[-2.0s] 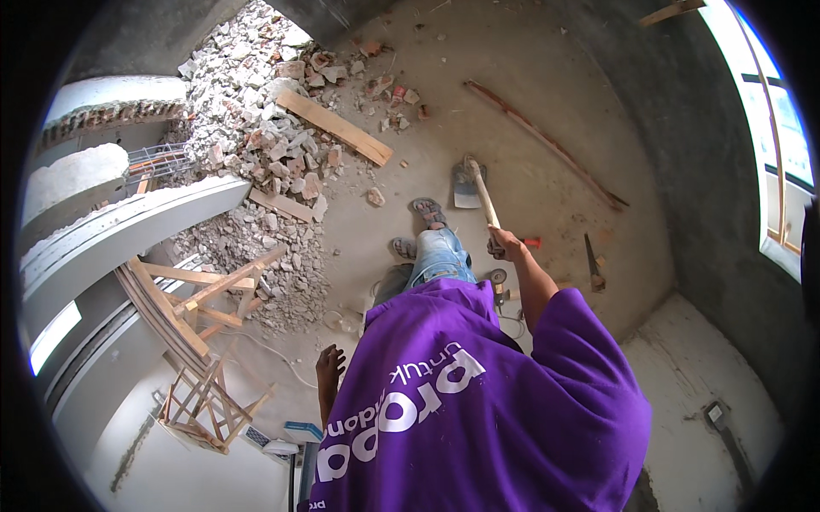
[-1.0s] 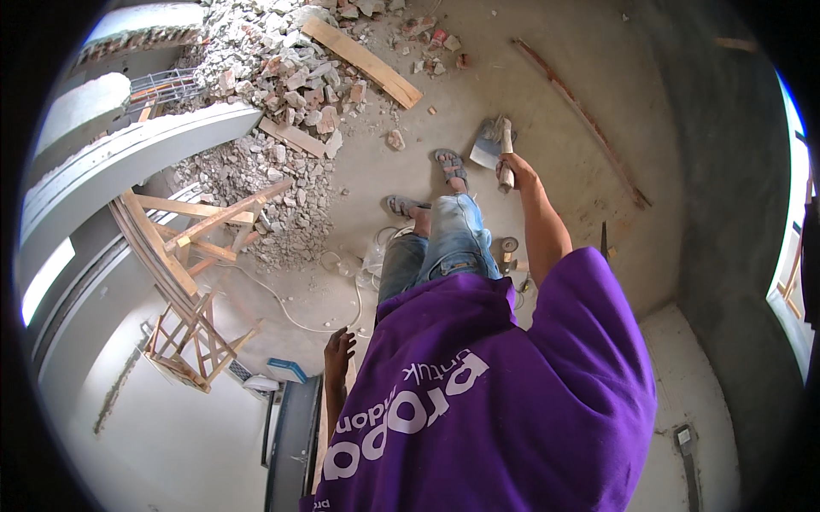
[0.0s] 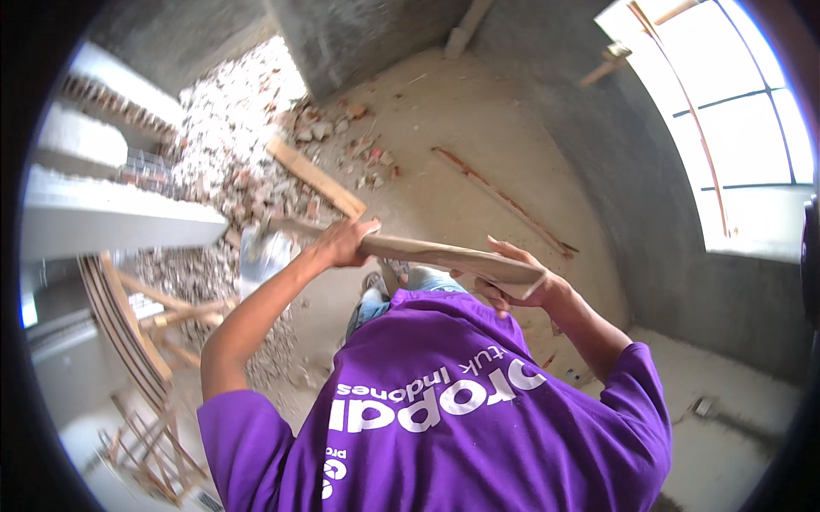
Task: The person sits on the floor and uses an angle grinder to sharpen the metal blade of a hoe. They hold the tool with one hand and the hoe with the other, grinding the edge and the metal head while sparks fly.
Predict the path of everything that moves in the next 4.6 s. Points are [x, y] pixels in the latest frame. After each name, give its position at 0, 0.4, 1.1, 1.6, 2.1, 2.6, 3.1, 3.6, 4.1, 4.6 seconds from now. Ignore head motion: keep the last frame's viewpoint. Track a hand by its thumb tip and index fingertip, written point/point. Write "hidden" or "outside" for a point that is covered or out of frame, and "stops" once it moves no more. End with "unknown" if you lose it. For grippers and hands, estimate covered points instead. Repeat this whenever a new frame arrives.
hoe with wooden handle: [365, 243] [358, 294] [335, 328] [342, 328] [378, 327] [427, 337] [467, 333] [478, 298] [458, 259] [462, 234]
left hand: [368, 255]/[375, 230] [349, 301]/[337, 287] [344, 326]/[320, 314] [350, 325]/[328, 314] [382, 331]/[368, 319] [407, 331]/[391, 315] [419, 323]/[408, 311] [417, 295]/[409, 281] [421, 269]/[410, 251] [450, 239]/[447, 227]
right hand: [493, 240]/[456, 273] [444, 254]/[443, 247] [447, 231]/[439, 237] [418, 260]/[419, 259] [433, 291]/[438, 287] [548, 299]/[534, 298] [573, 326]/[562, 322] [575, 319]/[558, 321] [518, 284]/[501, 287] [493, 383]/[488, 385]

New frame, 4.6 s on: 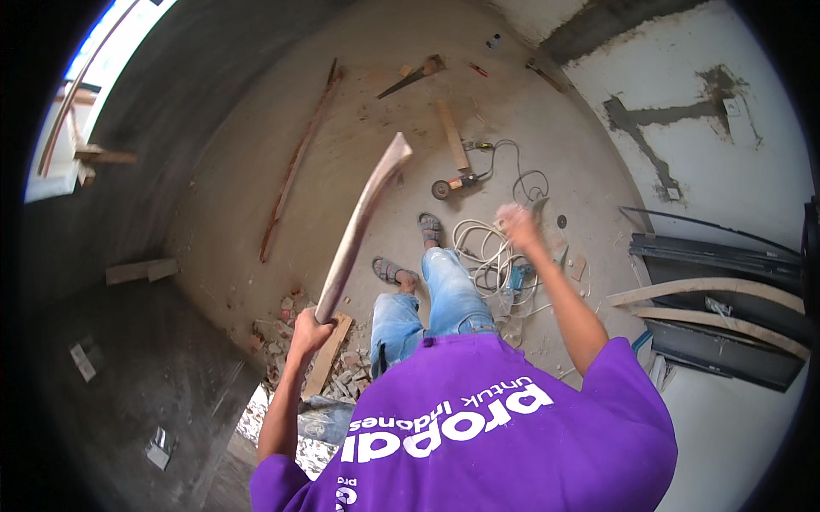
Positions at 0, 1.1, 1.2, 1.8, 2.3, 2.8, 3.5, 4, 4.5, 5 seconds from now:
hoe with wooden handle: [324, 312] [358, 234] [360, 233] [364, 227] [364, 223] [363, 223] [382, 200] [382, 200] [382, 200] [361, 224]
orange angle grinder: [455, 184] [455, 184] [455, 184] [447, 190] [453, 190] [457, 169] [420, 166] [432, 168] [429, 168] [421, 177]
left hand: [333, 321]/[323, 320] [360, 243]/[353, 244] [362, 242]/[355, 244] [366, 237]/[360, 239] [367, 233]/[360, 235] [367, 228]/[359, 224] [418, 205]/[408, 186] [436, 200]/[436, 191] [430, 200]/[427, 184] [359, 240]/[348, 231]
right hand: [499, 214]/[503, 215] [476, 203]/[475, 193] [468, 197]/[462, 181] [459, 200]/[457, 185] [452, 204]/[459, 188] [466, 174]/[460, 166] [415, 171]/[423, 160] [448, 164]/[430, 162] [429, 170]/[427, 167] [419, 184]/[427, 173]

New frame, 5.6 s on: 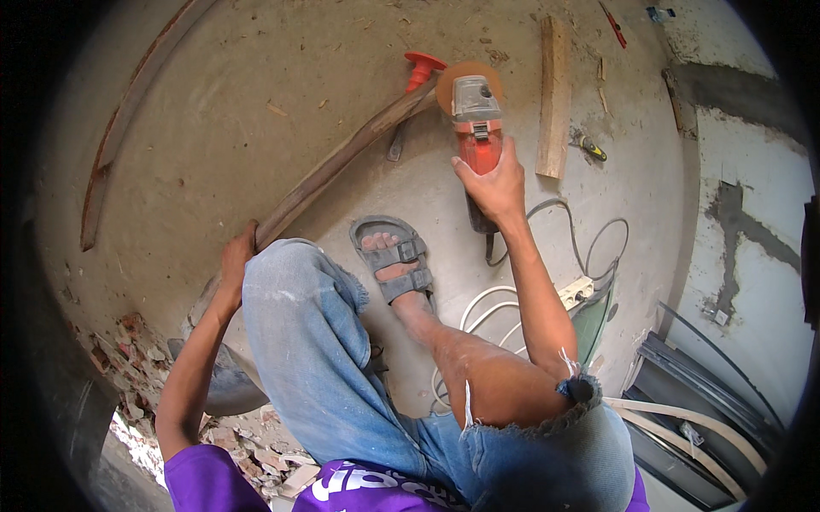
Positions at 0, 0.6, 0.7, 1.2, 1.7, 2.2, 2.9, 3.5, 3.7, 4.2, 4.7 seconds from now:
orange angle grinder: [478, 145] [470, 146] [481, 147] [484, 150] [477, 154] [462, 156] [446, 164] [448, 163] [431, 180] [477, 160] [476, 154]
left hand: [273, 247]/[255, 228] [268, 246]/[253, 231] [267, 246]/[252, 233] [280, 264]/[264, 255] [279, 268]/[266, 260] [276, 268]/[265, 260] [269, 262]/[263, 255] [272, 264]/[263, 253] [273, 264]/[262, 249] [262, 252]/[270, 263] [269, 251]/[279, 269]
right hand: [457, 161]/[490, 146] [450, 160]/[485, 145] [455, 159]/[491, 146] [461, 161]/[491, 149] [455, 162]/[484, 150] [441, 169]/[472, 148] [430, 183]/[458, 155] [429, 182]/[457, 152] [420, 202]/[443, 165] [456, 171]/[492, 146] [453, 164]/[501, 129]

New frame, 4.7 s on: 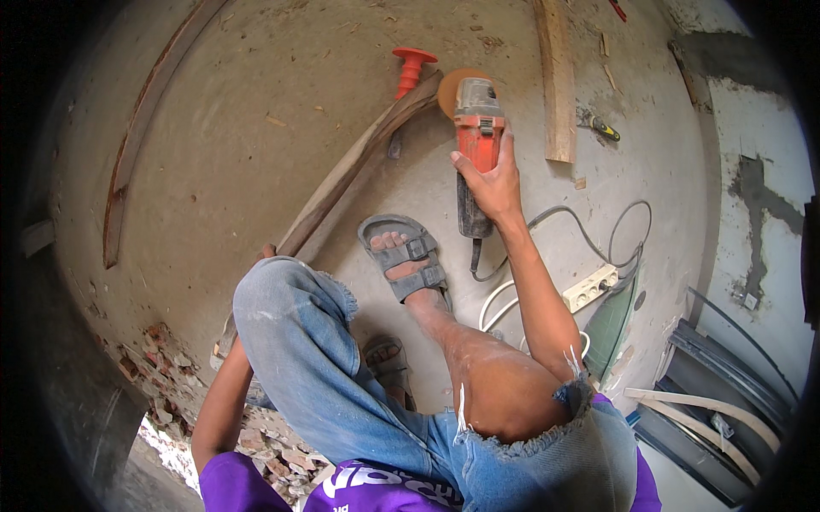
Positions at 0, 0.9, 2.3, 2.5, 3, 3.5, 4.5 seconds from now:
orange angle grinder: [478, 145] [457, 152] [433, 176] [440, 165] [473, 146] [469, 147] [535, 182]
left hand: [280, 257]/[292, 274] [272, 254]/[286, 275] [281, 259]/[281, 265] [275, 258]/[281, 261] [278, 264]/[280, 262] [275, 253]/[290, 268] [290, 245]/[266, 245]
right hand: [454, 157]/[502, 116] [439, 169]/[483, 117] [421, 199]/[451, 129] [424, 190]/[458, 126] [452, 162]/[495, 112] [449, 163]/[491, 112] [516, 191]/[546, 159]

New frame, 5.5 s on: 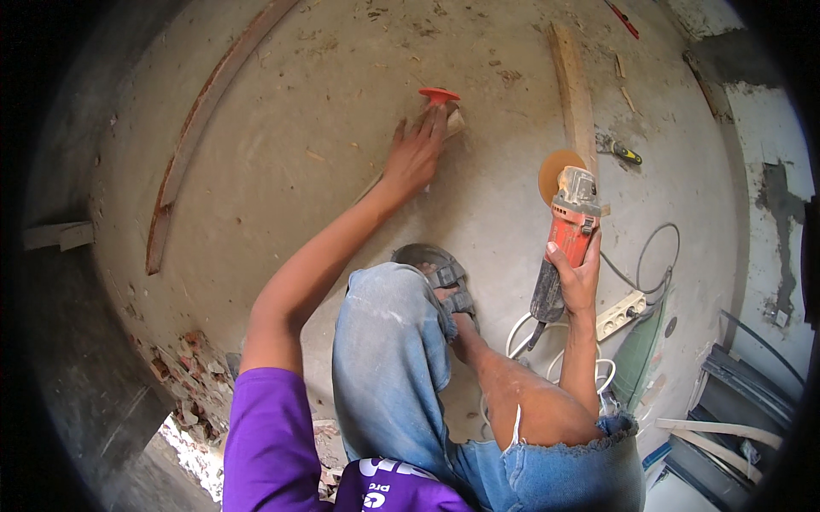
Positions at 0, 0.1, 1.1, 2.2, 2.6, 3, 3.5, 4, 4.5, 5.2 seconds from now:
hoe with wooden handle: [338, 236] [338, 236] [338, 236] [337, 239] [339, 237] [340, 238] [338, 240] [339, 240] [336, 240] [348, 218]
orange angle grinder: [570, 234] [570, 235] [541, 203] [476, 181] [488, 185] [485, 182] [487, 180] [480, 184] [482, 231] [560, 256]
left hand: [439, 146]/[439, 108] [428, 155]/[432, 117] [399, 202]/[397, 160] [340, 256]/[327, 232] [340, 257]/[328, 234] [333, 256]/[326, 238] [333, 257]/[326, 239] [329, 257]/[326, 237] [337, 255]/[327, 228] [435, 167]/[439, 123]
right hand: [552, 245]/[581, 215] [553, 246]/[581, 216] [519, 218]/[561, 176] [463, 201]/[496, 137] [470, 205]/[508, 145] [470, 202]/[508, 143] [468, 199]/[508, 141] [464, 203]/[500, 142] [468, 253]/[501, 187] [540, 268]/[579, 232]

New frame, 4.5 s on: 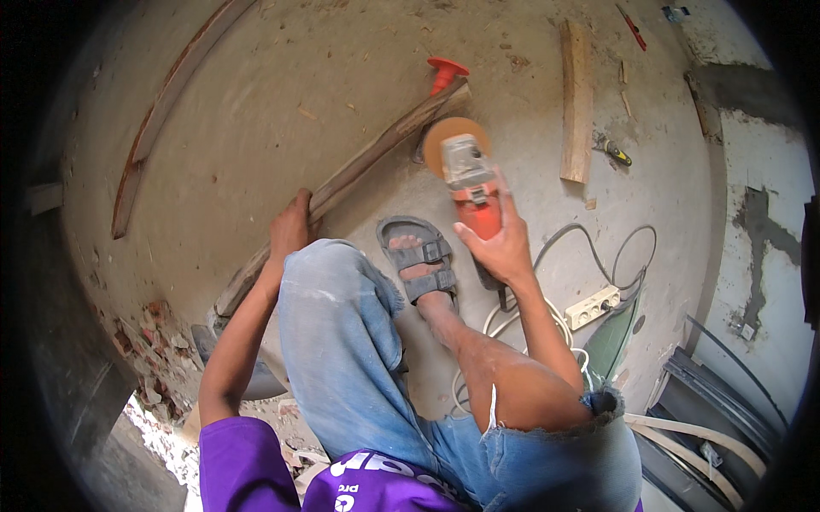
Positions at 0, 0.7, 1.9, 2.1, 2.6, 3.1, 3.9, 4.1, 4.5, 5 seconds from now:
hoe with wooden handle: [319, 204] [337, 180] [337, 180] [337, 180] [344, 186] [341, 187] [345, 180] [346, 180] [348, 180] [352, 212]
orange angle grinder: [477, 207] [548, 242] [559, 251] [556, 246] [555, 243] [551, 237] [553, 238] [553, 238] [542, 210] [560, 231]
left hand: [316, 221]/[308, 192] [430, 139]/[442, 96] [438, 144]/[446, 97] [451, 130]/[456, 87] [423, 129]/[398, 116] [434, 105]/[400, 119] [431, 96]/[406, 136] [436, 104]/[405, 138] [438, 133]/[420, 134] [437, 163]/[431, 156]
right hand: [460, 228]/[499, 166] [528, 251]/[569, 220] [539, 257]/[579, 232] [535, 255]/[578, 226] [533, 252]/[578, 221] [530, 245]/[587, 211] unknown

